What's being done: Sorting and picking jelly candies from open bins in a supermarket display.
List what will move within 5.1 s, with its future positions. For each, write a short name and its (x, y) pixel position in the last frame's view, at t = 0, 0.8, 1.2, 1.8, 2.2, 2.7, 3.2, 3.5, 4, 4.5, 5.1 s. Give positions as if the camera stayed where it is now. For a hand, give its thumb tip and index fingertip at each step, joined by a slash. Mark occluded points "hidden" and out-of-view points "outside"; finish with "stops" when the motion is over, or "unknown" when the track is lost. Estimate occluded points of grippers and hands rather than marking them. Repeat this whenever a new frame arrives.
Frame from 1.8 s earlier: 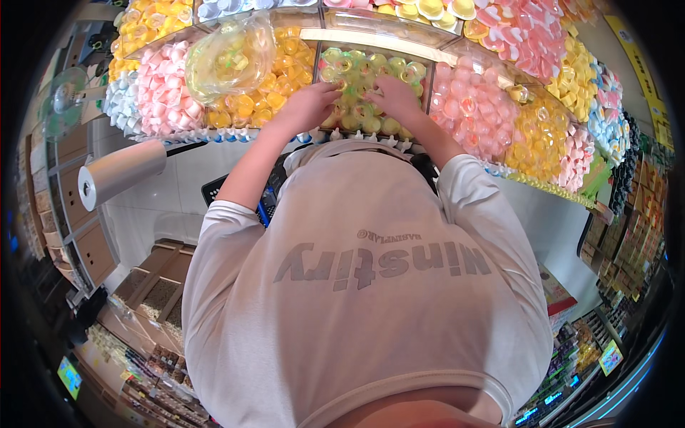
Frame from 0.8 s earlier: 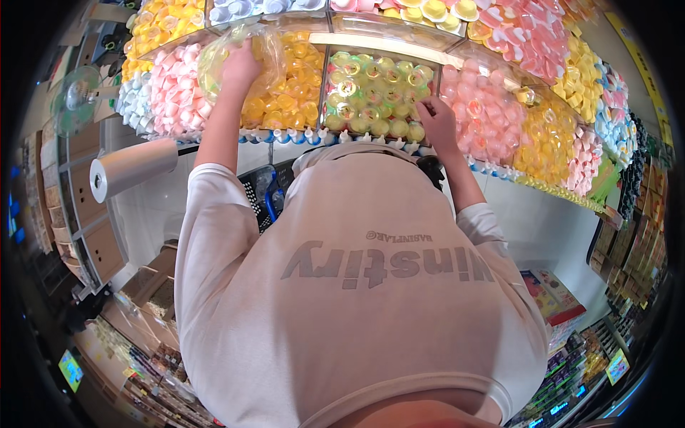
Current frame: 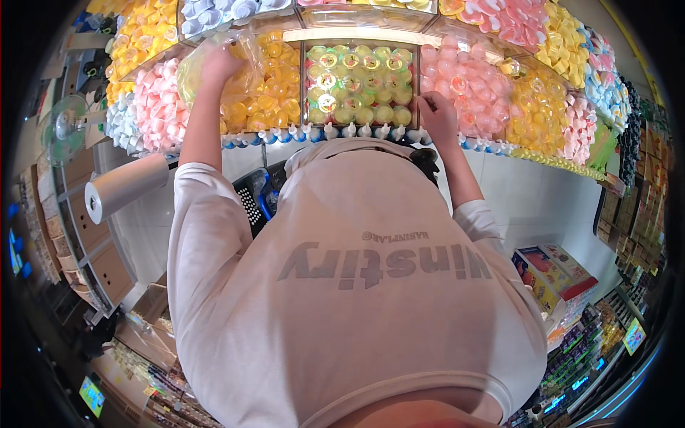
green jelly cup: hidden (315, 91) (347, 116) (407, 102) (397, 104) (396, 104) hidden hidden hidden hidden hidden
green jelly cup: hidden (303, 110) (337, 130) (351, 121) (346, 120) (348, 118) (353, 103) (351, 105) (350, 106) (370, 106) (380, 110)
left hand: (244, 60)/(231, 45) (284, 100)/(298, 88) (330, 120)/(345, 102) (345, 113)/(360, 100) (341, 111)/(350, 106) (343, 109)/(351, 104) (352, 93)/(355, 90) (349, 97)/(353, 94) (351, 98)/(354, 95) (363, 94)/(368, 97) (358, 87)/(358, 92)
right hand: (419, 99)/(421, 99) (343, 114)/(339, 83) (356, 127)/(346, 104) (401, 103)/(400, 101) (397, 103)/(404, 105) (400, 104)/(401, 102) (388, 116)/(388, 117) (389, 119)/(387, 119) (384, 119)/(383, 116) (371, 113)/(366, 88) (383, 101)/(385, 100)

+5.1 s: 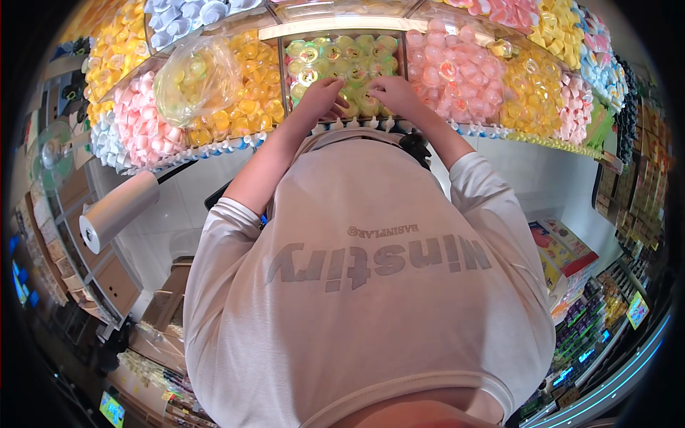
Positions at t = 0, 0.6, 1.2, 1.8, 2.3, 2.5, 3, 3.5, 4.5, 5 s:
green jelly cup: hidden hidden hidden hidden hidden hidden hidden (249, 76) (381, 30) (382, 33)
left hand: (342, 81)/(343, 84) (348, 111)/(353, 103) (333, 112)/(341, 101) (329, 113)/(336, 104) (301, 97)/(305, 83) (232, 73)/(230, 63) (211, 66)/(205, 51) (245, 68)/(250, 71) (321, 91)/(327, 84) (320, 91)/(326, 84)
right hand: (369, 92)/(371, 90) (366, 91)/(374, 87) (363, 98)/(376, 93) (362, 95)/(373, 87) (350, 99)/(339, 73) (356, 90)/(349, 64) (391, 70)/(393, 47) (388, 81)/(389, 66) (378, 38)/(387, 22) (379, 42)/(386, 26)

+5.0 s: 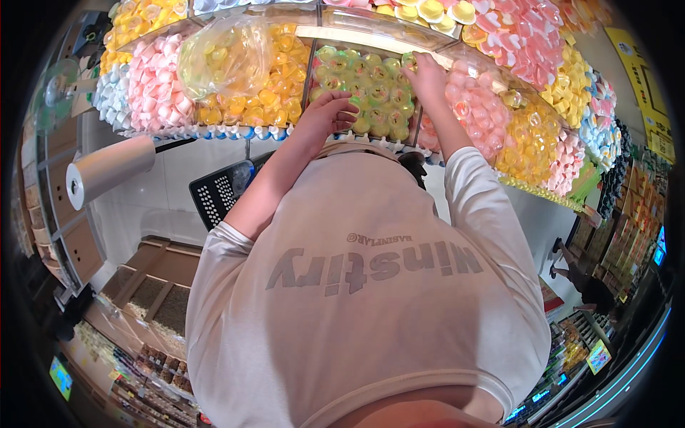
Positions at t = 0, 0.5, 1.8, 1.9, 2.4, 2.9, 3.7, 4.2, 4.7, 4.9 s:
green jelly cup: (410, 61) (407, 63) (415, 61) (423, 62) (386, 96) (356, 86) hidden hidden hidden hidden
green jelly cup: hidden hidden hidden hidden hidden hidden (419, 70) (408, 68) (405, 61) (404, 62)
left hand: (344, 101)/(350, 96) (348, 103)/(352, 98) (346, 104)/(351, 100) (342, 102)/(347, 97) (270, 89)/(274, 82) (278, 100)/(281, 93) (294, 100)/(298, 94) (294, 104)/(298, 98) (300, 102)/(304, 95) (302, 105)/(304, 97)
right hand: (404, 69)/(415, 55) (403, 70)/(413, 56) (412, 63)/(424, 50) (421, 61)/(431, 53) (394, 85)/(379, 86) (348, 95)/(352, 74) (416, 68)/(419, 67) (399, 72)/(415, 62) (411, 67)/(402, 53) (405, 70)/(408, 54)

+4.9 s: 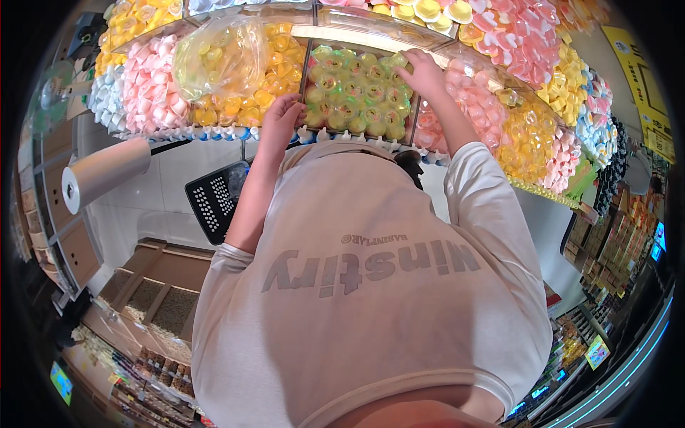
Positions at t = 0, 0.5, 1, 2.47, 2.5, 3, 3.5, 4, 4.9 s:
clear plastic bag of green jellies: (219, 58) (219, 58) (219, 58) (210, 67) (210, 68) (202, 66) (210, 68) stops
green jelly cup: (400, 61) (408, 64) (403, 75) hidden hidden hidden hidden hidden hidden
green jelly cup: hidden hidden hidden hidden hidden hidden (282, 76) (378, 78) hidden
left hand: (299, 104)/(300, 96) (300, 104)/(304, 98) (305, 104)/(309, 97) (213, 70)/(213, 71) (213, 72)/(213, 73) (194, 60)/(194, 53) (285, 76)/(289, 66) (316, 83)/(323, 79) (216, 68)/(216, 61)
right hand: (402, 69)/(405, 52) (405, 73)/(415, 54) (399, 84)/(407, 67) (424, 95)/(427, 88) (423, 95)/(425, 88) (418, 95)/(419, 88) (390, 99)/(392, 88) (370, 87)/(379, 70) (392, 83)/(404, 68)

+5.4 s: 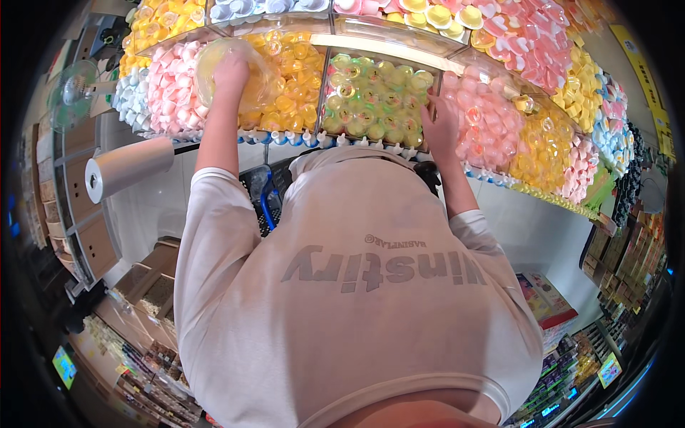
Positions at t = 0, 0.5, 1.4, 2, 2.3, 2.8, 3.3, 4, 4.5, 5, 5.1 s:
clear plastic bag of green jellies: (236, 72) (227, 76) (227, 76) (227, 74) (228, 77) (231, 78) (231, 78) (231, 76) (234, 78) (230, 80) (227, 83)
green jelly cup: hidden (256, 85) (372, 68) (375, 74) hidden hidden hidden hidden hidden hidden hidden
green jelly cup: hidden hidden hidden hidden hidden (338, 112) (418, 104) hidden hidden hidden hidden
left hand: (240, 61)/(239, 57) (261, 72)/(263, 71) (296, 99)/(301, 93) (230, 81)/(225, 67) (238, 67)/(234, 55) (344, 129)/(336, 100) (347, 125)/(346, 100) (229, 79)/(229, 74) (236, 62)/(231, 52) (237, 81)/(235, 69) (237, 79)/(234, 65)
right hand: (423, 107)/(430, 98) (411, 109)/(414, 100) (369, 74)/(376, 59) (373, 77)/(378, 60) (385, 82)/(390, 66) (349, 106)/(346, 99) (412, 107)/(418, 95) (424, 105)/(431, 94) (413, 106)/(415, 97) (401, 99)/(402, 92) (399, 98)/(400, 92)

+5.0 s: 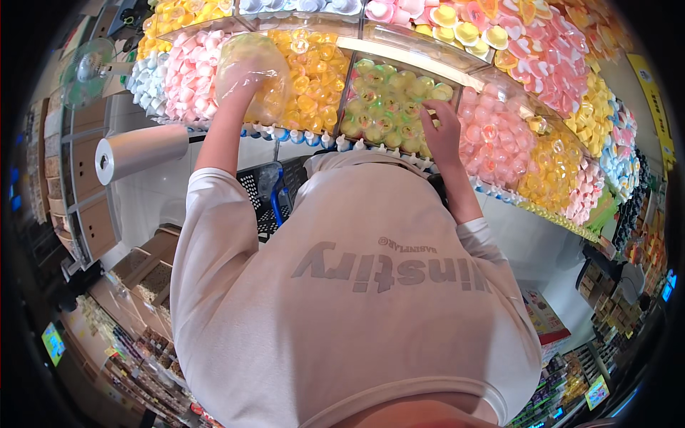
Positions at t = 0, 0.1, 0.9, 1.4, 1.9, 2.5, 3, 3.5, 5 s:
clear plastic bag of green jellies: (253, 73) (249, 75) (249, 67) (248, 75) (248, 75) (248, 75) (246, 72) (243, 69) (237, 73)
green jelly cup: hidden hidden (258, 78) (373, 133) (389, 101) (380, 73) hidden hidden hidden
left hand: (260, 74)/(259, 62) (259, 72)/(258, 58) (261, 89)/(259, 79) (381, 138)/(371, 108) (374, 127)/(352, 91) (361, 129)/(349, 101) (241, 89)/(243, 75) (242, 74)/(237, 72) (243, 79)/(238, 69)
right hand: (423, 110)/(424, 104) (421, 109)/(422, 103) (421, 111)/(422, 106) (372, 152)/(366, 123) (383, 111)/(388, 96) (372, 83)/(379, 70) (466, 115)/(470, 111) (465, 124)/(468, 118) (449, 121)/(451, 117)

